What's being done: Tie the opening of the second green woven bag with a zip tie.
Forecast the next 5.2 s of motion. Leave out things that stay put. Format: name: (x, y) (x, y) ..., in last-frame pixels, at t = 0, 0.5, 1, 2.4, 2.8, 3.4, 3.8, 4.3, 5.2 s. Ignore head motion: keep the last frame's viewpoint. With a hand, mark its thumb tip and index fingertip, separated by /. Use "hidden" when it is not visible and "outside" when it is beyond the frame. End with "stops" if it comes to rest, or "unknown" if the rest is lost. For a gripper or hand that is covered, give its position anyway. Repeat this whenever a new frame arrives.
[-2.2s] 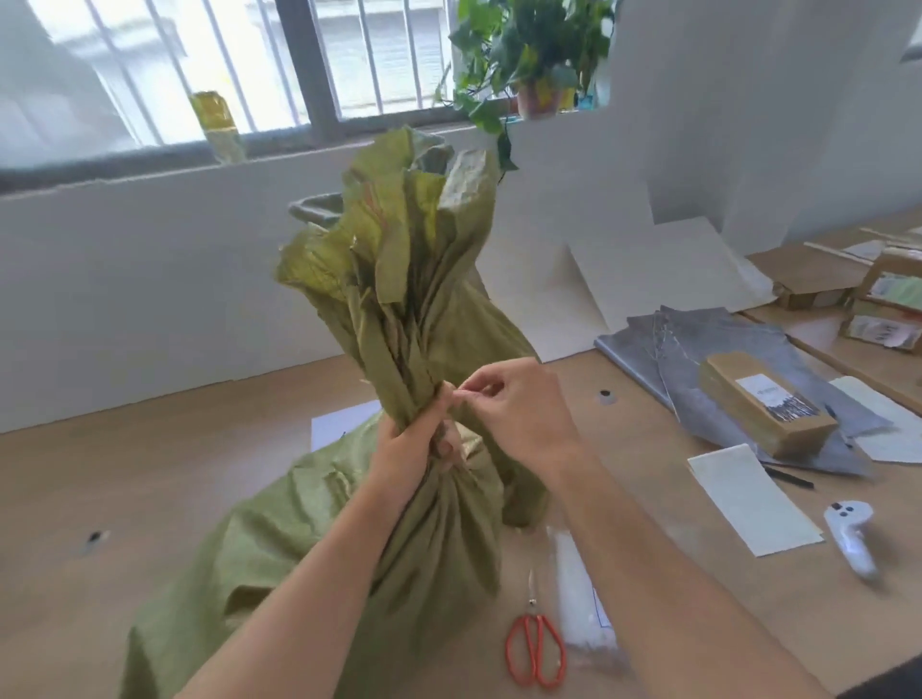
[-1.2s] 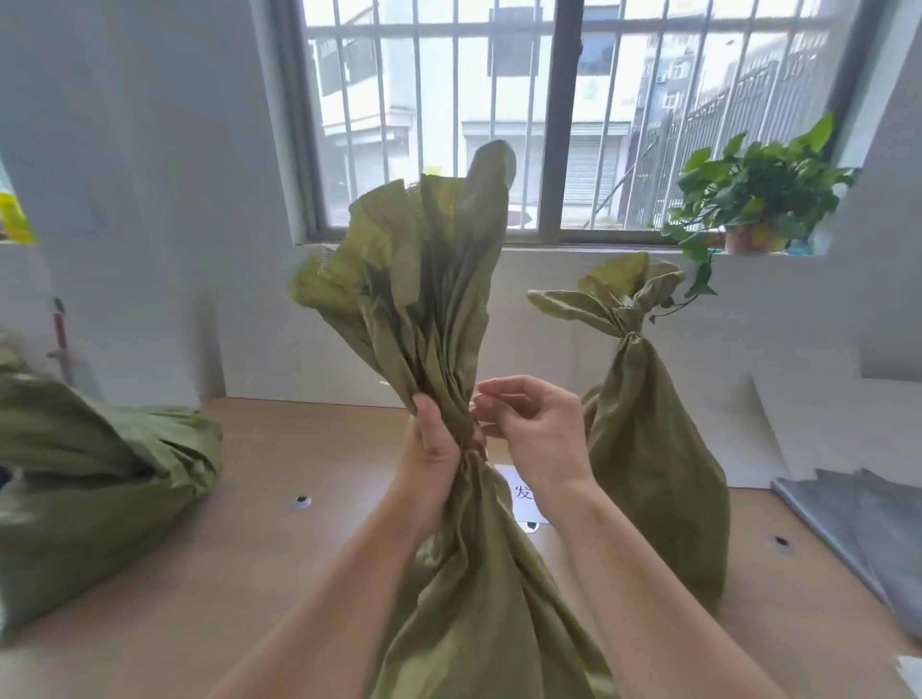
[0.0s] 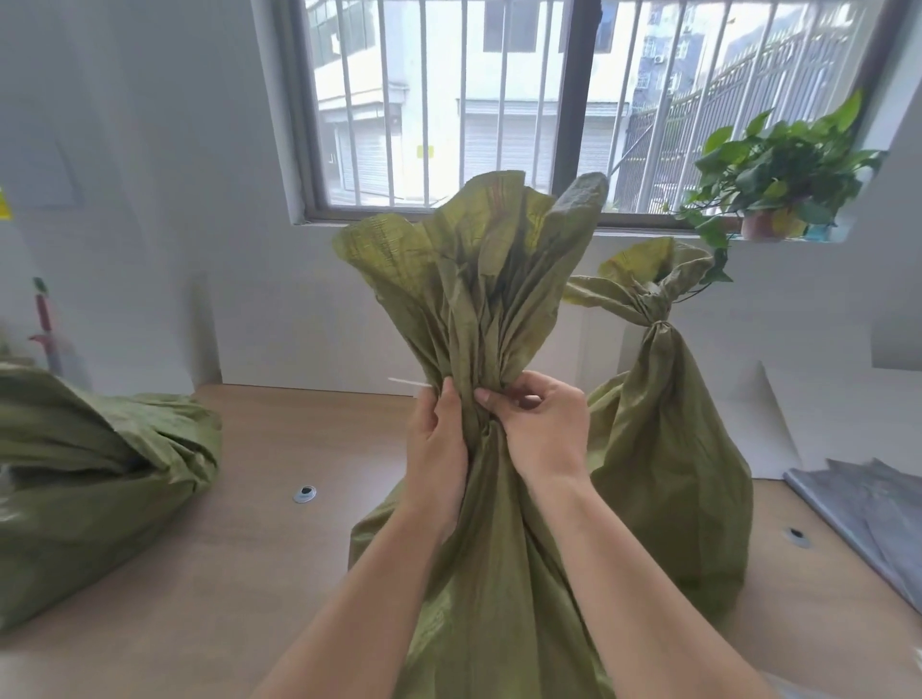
green woven bag: (487, 483) (491, 478) (488, 465) (493, 472) (496, 469) (502, 466) (505, 468) (506, 466) (506, 454)
white zip tie: (412, 382) (450, 387) (489, 391) (505, 398) (509, 399) (514, 395) (517, 394) (517, 393) (514, 386)
left hand: (450, 383)/(476, 387) (447, 397)/(443, 377) (482, 397)/(490, 388) (504, 399)/(502, 401) (507, 400)/(506, 402) (513, 397)/(511, 397) (516, 399)/(514, 397) (515, 394)/(513, 394) (510, 389)/(509, 390)
right hand: (476, 391)/(485, 391) (479, 383)/(490, 381) (486, 383)/(492, 377) (515, 403)/(520, 385) (518, 403)/(518, 386) (520, 401)/(520, 386) (523, 401)/(522, 393) (520, 402)/(521, 393) (516, 395)/(519, 387)

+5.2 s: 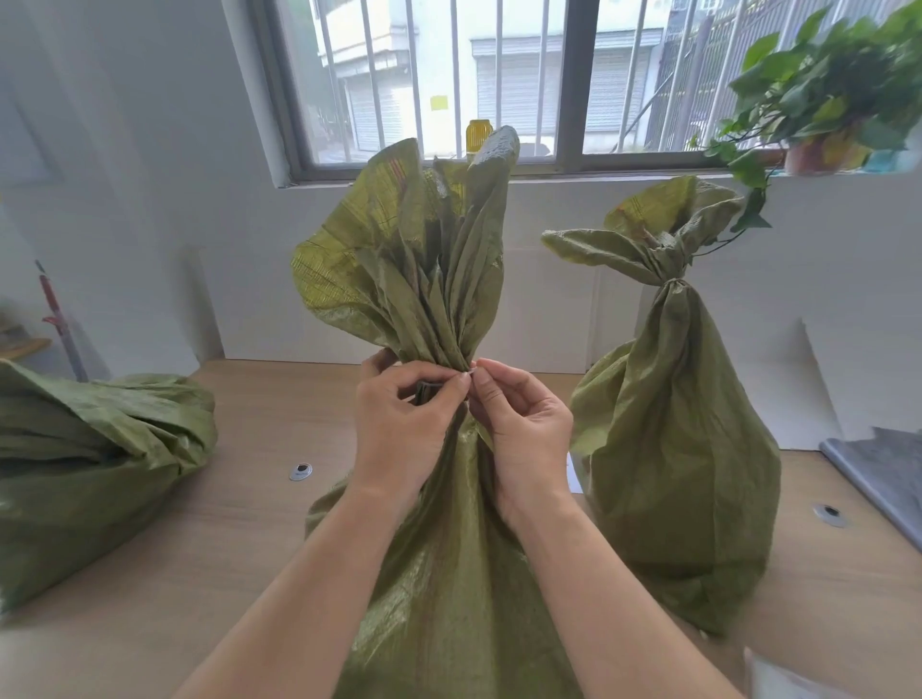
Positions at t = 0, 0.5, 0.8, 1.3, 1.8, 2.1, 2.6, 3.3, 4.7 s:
green woven bag: (461, 454) (461, 447) (457, 446) (455, 451) (449, 451) (446, 452) (442, 452) (441, 450) (449, 449)
white zip tie: (471, 370) (470, 364) (462, 368) (461, 372) (454, 372) (450, 375) (443, 377) (447, 377) (459, 374)
left hand: (468, 375)/(464, 376) (468, 367)/(467, 365) (459, 370)/(458, 374) (453, 380)/(454, 376) (449, 383)/(453, 379) (446, 383)/(451, 382) (440, 388)/(444, 385) (440, 386)/(445, 381) (455, 382)/(454, 374)
right hand: (475, 381)/(478, 371) (476, 382)/(476, 362) (471, 387)/(470, 365) (469, 381)/(472, 366) (465, 382)/(460, 370) (462, 385)/(457, 374) (451, 389)/(451, 369) (460, 385)/(460, 371) (461, 388)/(463, 370)

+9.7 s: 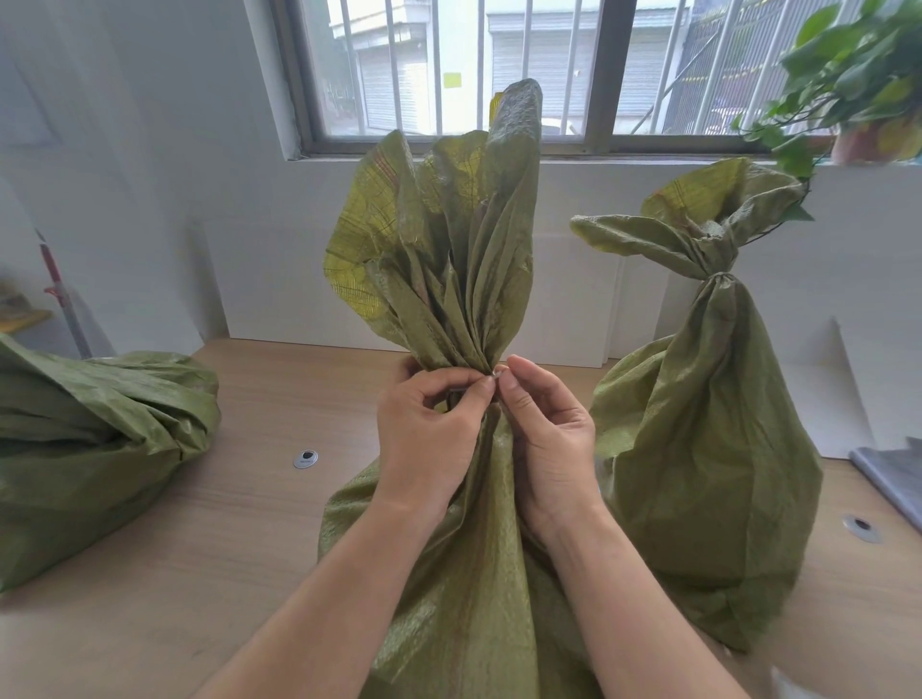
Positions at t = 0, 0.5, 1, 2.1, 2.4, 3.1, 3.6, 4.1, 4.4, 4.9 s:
green woven bag: (491, 457) (492, 458) (489, 466) (500, 481) (504, 482) (495, 485) stops
white zip tie: (496, 373) (496, 374) (493, 374) (517, 389) (521, 388) (517, 387) stops
left hand: (493, 378)/(492, 375) (491, 379)/(493, 374) (487, 377)/(489, 373) (500, 396)/(508, 393) (507, 397)/(511, 396) (514, 390)/(513, 389) (513, 392)/(512, 386) (507, 396)/(509, 390) stops
right hand: (499, 384)/(504, 367) (497, 388)/(509, 365) (498, 391)/(499, 362) (518, 407)/(527, 379) (524, 402)/(537, 384) (518, 402)/(523, 381) (524, 403)/(521, 386) (520, 410)/(521, 393) (521, 411)/(520, 393) (519, 407)/(514, 390)

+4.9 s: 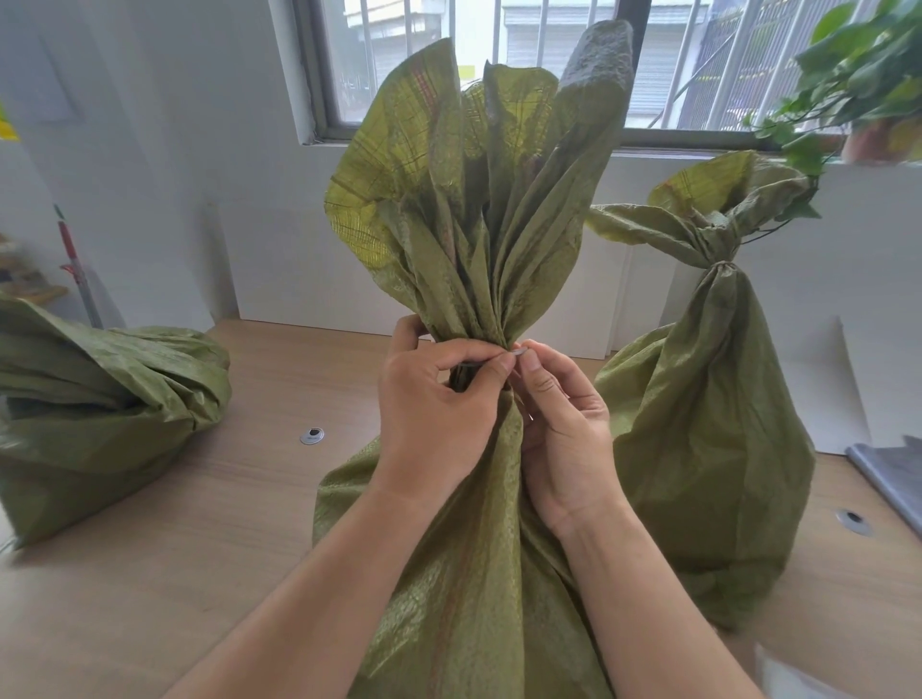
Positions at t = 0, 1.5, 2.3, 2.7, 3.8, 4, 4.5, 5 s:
green woven bag: (500, 440) (510, 451) (511, 458) (506, 462) (476, 470) (474, 468) (470, 473) (468, 455)
white zip tie: (516, 352) (524, 358) (525, 364) (517, 364) (491, 374) (485, 374) (482, 380) (484, 357)
left hand: (512, 356)/(509, 348) (514, 364)/(514, 353) (519, 370)/(521, 361) (511, 372)/(513, 365) (488, 384)/(485, 380) (480, 387)/(479, 383) (476, 397)/(474, 392) (477, 374)/(476, 373)
right hand: (523, 366)/(519, 351) (526, 373)/(519, 362) (527, 383)/(528, 365) (524, 390)/(528, 368) (498, 383)/(500, 370) (491, 384)/(493, 367) (490, 378)/(493, 366) (495, 371)/(496, 351)

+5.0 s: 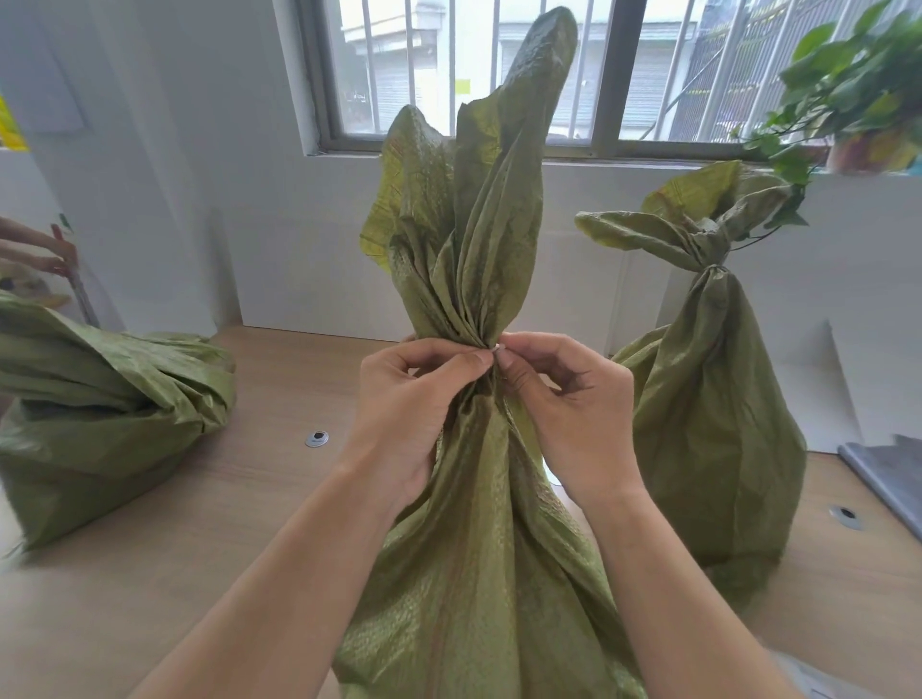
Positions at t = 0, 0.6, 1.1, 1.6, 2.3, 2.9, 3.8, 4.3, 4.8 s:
green woven bag: (481, 440) (488, 430) (495, 426) (500, 427) (498, 427) (502, 434) (488, 435) (467, 433) (474, 446)
white zip tie: (496, 349) (503, 351) (507, 351) (512, 354) (492, 357) (512, 366) (477, 346) (472, 345) (489, 356)
left hand: (489, 364)/(488, 363) (495, 359)/(494, 357) (500, 360)/(499, 355) (513, 356)/(508, 353) (505, 368)/(508, 344) (502, 355)/(504, 353) (479, 353)/(477, 340) (458, 351)/(455, 340) (468, 354)/(471, 342)
right hand: (505, 362)/(506, 343) (505, 360)/(516, 341) (509, 359)/(517, 342) (517, 360)/(514, 348) (513, 363)/(513, 359) (526, 353)/(517, 352) (488, 345)/(479, 349) (486, 337)/(491, 343) (569, 314)/(536, 358)

